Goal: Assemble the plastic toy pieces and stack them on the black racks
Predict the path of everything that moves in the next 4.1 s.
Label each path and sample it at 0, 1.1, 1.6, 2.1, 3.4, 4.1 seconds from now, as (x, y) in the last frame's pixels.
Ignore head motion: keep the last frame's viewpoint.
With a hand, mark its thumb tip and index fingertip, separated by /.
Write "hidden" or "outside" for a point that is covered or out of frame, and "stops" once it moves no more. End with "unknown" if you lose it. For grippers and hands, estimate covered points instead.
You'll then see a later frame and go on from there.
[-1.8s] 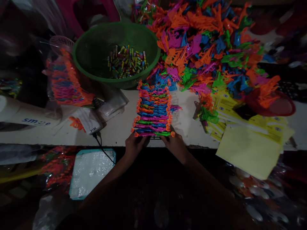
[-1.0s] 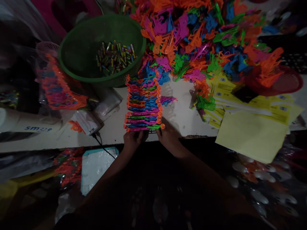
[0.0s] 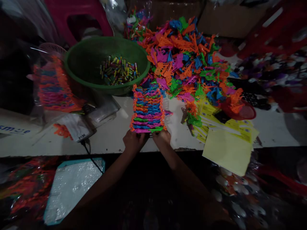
green plastic toy piece: (194, 119) (202, 114) (203, 127) (183, 136) (160, 129) (160, 130)
orange plastic toy piece: (191, 107) (191, 107) (192, 110) (141, 152) (141, 132) (140, 133)
left hand: (143, 131)/(139, 131) (174, 139)/(177, 137) (184, 118)/(185, 116) (142, 145)/(141, 141) (146, 133)/(143, 133) (144, 134)/(142, 134)
right hand: (155, 130)/(156, 126) (201, 122)/(200, 122) (197, 133)/(195, 133) (178, 137)/(175, 133) (161, 133)/(160, 131) (159, 132)/(158, 131)

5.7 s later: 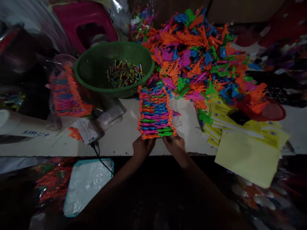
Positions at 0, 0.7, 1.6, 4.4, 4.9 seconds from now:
black rack stacked with colorful toy pieces: (155, 112) (156, 113) (156, 112) (154, 137) (154, 137)
green plastic toy piece: (166, 134) (166, 135) (167, 133) (166, 161) (167, 163)
orange plastic toy piece: (150, 136) (151, 136) (151, 135) (149, 166) (148, 167)
bagged stack of colorful toys: (67, 93) (67, 93) (67, 93) (67, 93) (47, 95)
left hand: (153, 137)/(150, 139) (153, 135)/(148, 132) (153, 133)/(150, 130) (66, 123)/(24, 118) (25, 110)/(26, 109)
right hand: (164, 136)/(163, 133) (163, 132)/(165, 130) (162, 130)/(164, 125) (174, 149)/(170, 142) (176, 148)/(171, 142)

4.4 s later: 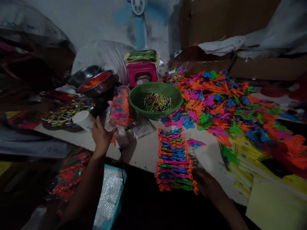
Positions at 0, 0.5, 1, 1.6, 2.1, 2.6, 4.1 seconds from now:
bagged stack of colorful toys: (120, 110) (114, 108) stops
clear plastic bag: (142, 128) (142, 128) (142, 128) (142, 128) (126, 113) (185, 142) hidden
left hand: (116, 127)/(98, 118) (98, 114)/(97, 113) (88, 122)/(87, 113) (138, 122)/(137, 123) (103, 82)/(111, 87) (252, 88)/(223, 87) unknown

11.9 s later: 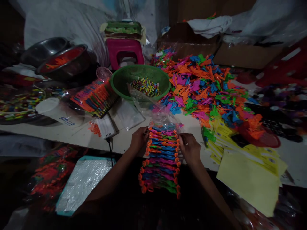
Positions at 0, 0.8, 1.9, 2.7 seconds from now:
clear plastic bag: (156, 114) (154, 111) (155, 109) (153, 105)
left hand: (148, 132)/(149, 128) (147, 131)/(146, 126) (143, 126)/(145, 122) (151, 113)/(152, 111)

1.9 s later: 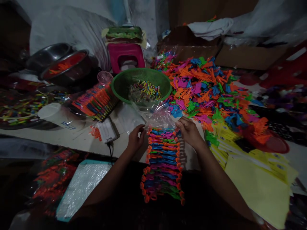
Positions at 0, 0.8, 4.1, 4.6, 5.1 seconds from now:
black rack stacked with colorful toy pieces: (163, 164) (163, 164) (172, 173) (171, 168) (170, 163)
orange plastic toy piece: (152, 197) (152, 197) hidden hidden (158, 195)
clear plastic bag: (156, 114) (154, 110) (167, 129) (167, 126) (168, 124)
left hand: (144, 131)/(145, 127) (152, 118)/(153, 115) (154, 139)/(154, 138) unknown
right hand: (176, 122)/(177, 129) (166, 125)/(171, 126) unknown

